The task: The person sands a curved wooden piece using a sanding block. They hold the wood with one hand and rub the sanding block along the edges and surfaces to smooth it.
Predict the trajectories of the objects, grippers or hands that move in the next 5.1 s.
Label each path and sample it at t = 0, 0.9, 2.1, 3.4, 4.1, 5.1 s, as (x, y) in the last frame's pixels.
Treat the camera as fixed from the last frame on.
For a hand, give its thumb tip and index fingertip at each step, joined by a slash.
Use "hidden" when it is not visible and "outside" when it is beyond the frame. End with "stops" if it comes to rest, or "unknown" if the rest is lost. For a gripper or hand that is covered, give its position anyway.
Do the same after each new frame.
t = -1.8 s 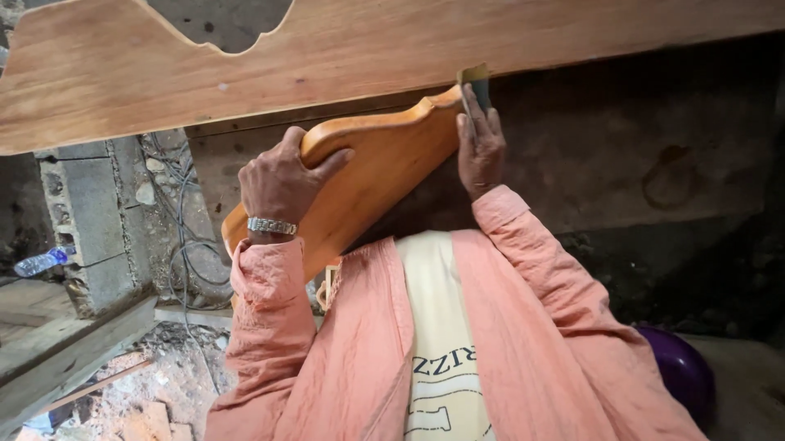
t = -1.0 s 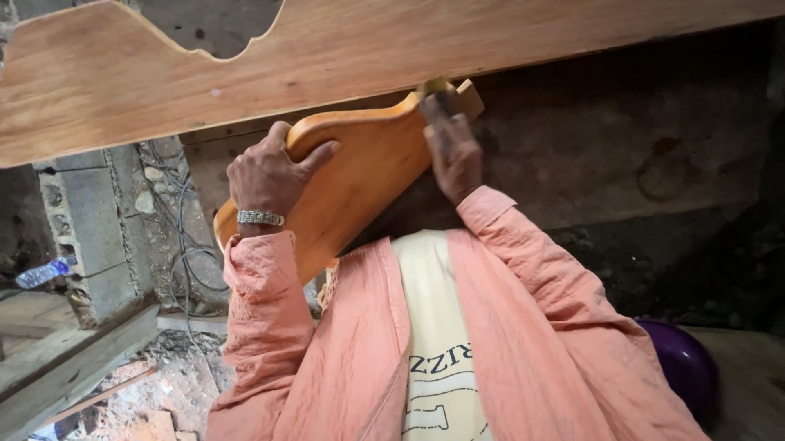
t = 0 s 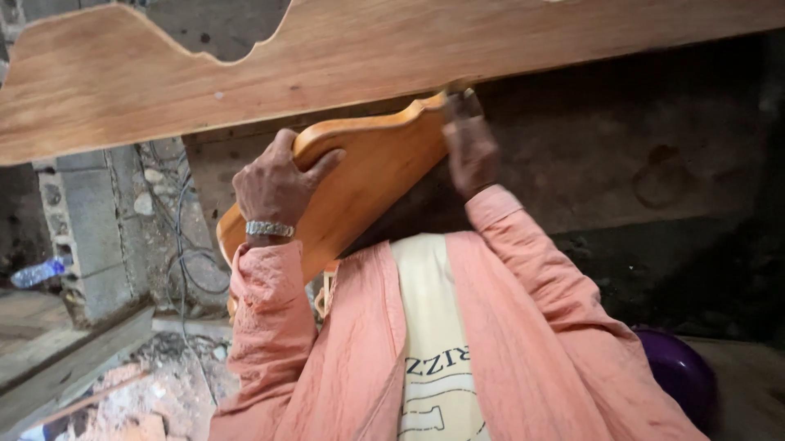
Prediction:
curved orange wooden piece: (351, 180) (361, 181) (389, 201) (391, 199) (382, 193) (369, 191)
folded gray sandpaper: (460, 103) (466, 92) (467, 122) (474, 96) (476, 109) (473, 76)
left hand: (344, 157)/(297, 151) (334, 146)/(297, 148) (396, 223)/(362, 202) (399, 224)/(365, 203) (379, 209)/(342, 191) (361, 186)/(321, 175)
right hand: (446, 129)/(445, 107) (445, 118)/(444, 100) (468, 149)/(459, 130) (477, 125)/(470, 120) (469, 130)/(463, 148) (471, 104)/(469, 80)

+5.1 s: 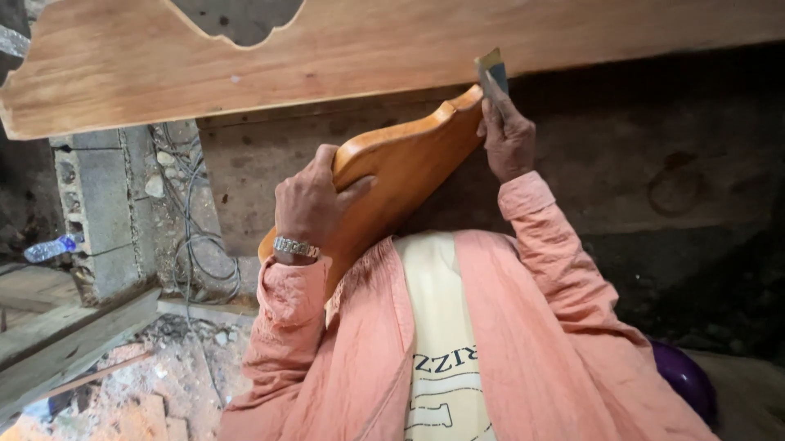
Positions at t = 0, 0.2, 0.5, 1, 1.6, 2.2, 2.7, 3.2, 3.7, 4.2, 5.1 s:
curved orange wooden piece: (380, 184) (376, 182) (375, 181) (379, 179) (378, 179) (381, 178) (388, 180) (389, 179) (396, 181) (397, 181) (385, 183)
folded gray sandpaper: (493, 75) (497, 94) (497, 77) (482, 96) (483, 88) (467, 87) (487, 77) (475, 91) (496, 93) (478, 101) (509, 85)
left hand: (373, 179)/(333, 165) (371, 175)/(331, 159) (368, 169)/(328, 152) (369, 168)/(331, 150) (370, 167)/(331, 150) (373, 175)/(339, 152) (380, 185)/(347, 162) (383, 191)/(351, 167) (389, 195)/(356, 169) (390, 193)/(355, 168) (375, 179)/(342, 156)
right hand: (489, 103)/(488, 78) (490, 119)/(493, 93) (490, 105)/(492, 78) (482, 121)/(480, 90) (478, 113)/(473, 88) (461, 97)/(458, 131) (475, 91)/(478, 117) (472, 99)/(474, 142) (493, 106)/(494, 142) (478, 117)/(473, 144) (496, 103)/(489, 108)

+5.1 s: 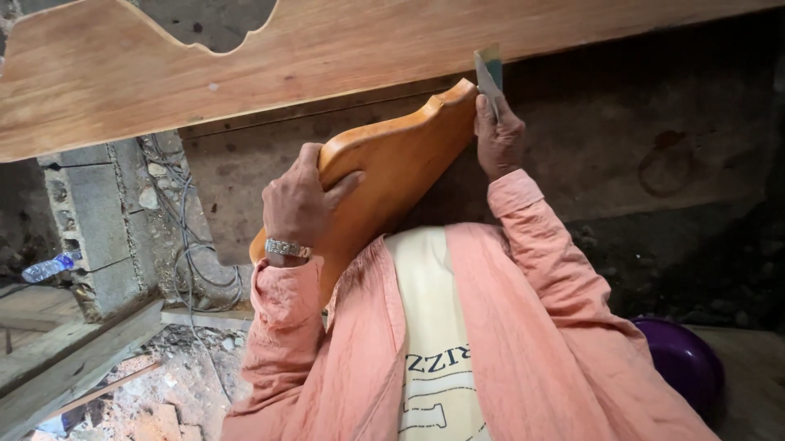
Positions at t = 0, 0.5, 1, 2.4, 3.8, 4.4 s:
curved orange wooden piece: (370, 184) (364, 183) (359, 180) (387, 189) (391, 154) (392, 161)
folded gray sandpaper: (489, 75) (450, 86) (430, 104) (527, 83) (544, 90) (564, 91)
left hand: (359, 181)/(324, 160) (346, 162)/(313, 143) (340, 154)/(313, 136) (391, 196)/(355, 178) (390, 164)/(361, 136) (401, 172)/(369, 148)
right hand: (478, 94)/(472, 100) (436, 102)/(450, 77) (440, 135)/(433, 102) (490, 125)/(524, 86) (487, 129)/(543, 88) (508, 129)/(561, 88)

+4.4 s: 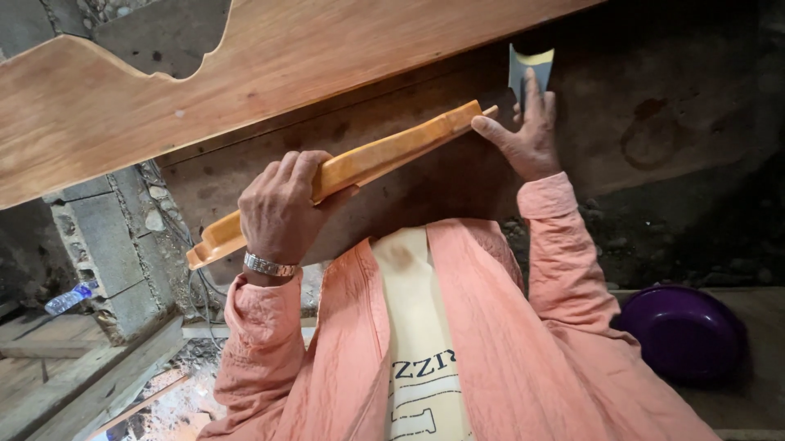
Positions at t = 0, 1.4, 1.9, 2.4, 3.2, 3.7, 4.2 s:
curved orange wooden piece: (351, 174) (351, 162) (352, 162) (351, 163) (347, 162) (345, 160) (340, 156)
folded gray sandpaper: (530, 74) (471, 101) (455, 104) (466, 94) (445, 96) (466, 95) (453, 93)
left hand: (362, 184)/(326, 163) (349, 174)/(322, 147) (350, 176)/(323, 151) (351, 178)/(324, 152) (350, 173)/(319, 146) (350, 177)/(320, 148) (348, 169)/(316, 141)
right hand: (477, 120)/(528, 69) (472, 127)/(464, 165) (471, 132)/(459, 145) (462, 134)/(456, 105) (445, 133)/(438, 122) (457, 129)/(439, 137) (449, 131)/(431, 144)

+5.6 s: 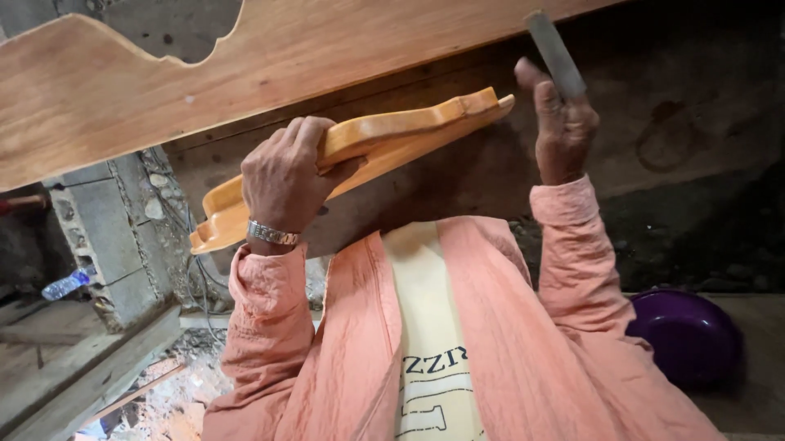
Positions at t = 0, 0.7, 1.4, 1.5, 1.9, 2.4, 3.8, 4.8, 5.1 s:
folded gray sandpaper: (556, 56) (496, 56) (479, 56) (487, 59) (538, 50) (466, 105) (470, 99) stops
right hand: (539, 86)/(530, 67) (489, 107)/(489, 59) (472, 109)/(475, 52) (479, 108)/(482, 54) (521, 96)/(529, 63) (472, 139)/(469, 108) (472, 122)/(436, 145) (471, 133)/(470, 106) (465, 129)/(450, 128)

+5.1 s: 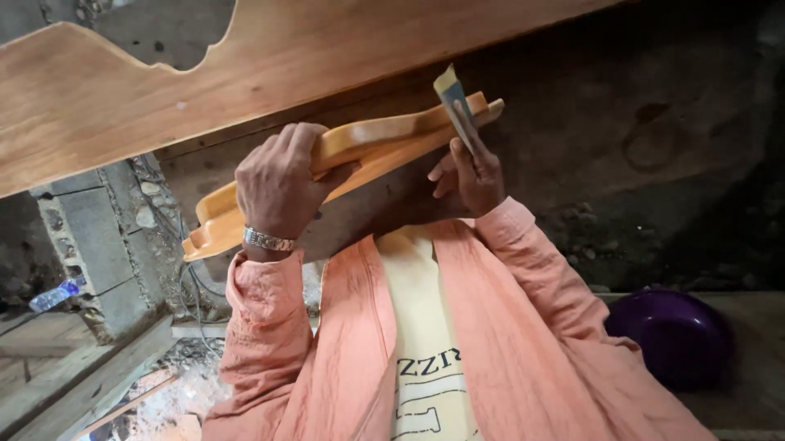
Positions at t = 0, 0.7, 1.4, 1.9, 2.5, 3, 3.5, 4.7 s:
folded gray sandpaper: (454, 102) (441, 111) (458, 99) (438, 118) (563, 91) (533, 101) (517, 116) (519, 154)
right hand: (456, 132)/(441, 131) (457, 146)/(453, 114) (460, 132)/(459, 99) (461, 141)/(448, 118) (557, 106)/(567, 114) (531, 113)/(551, 108) (509, 132)/(526, 120) (534, 139)/(513, 133)

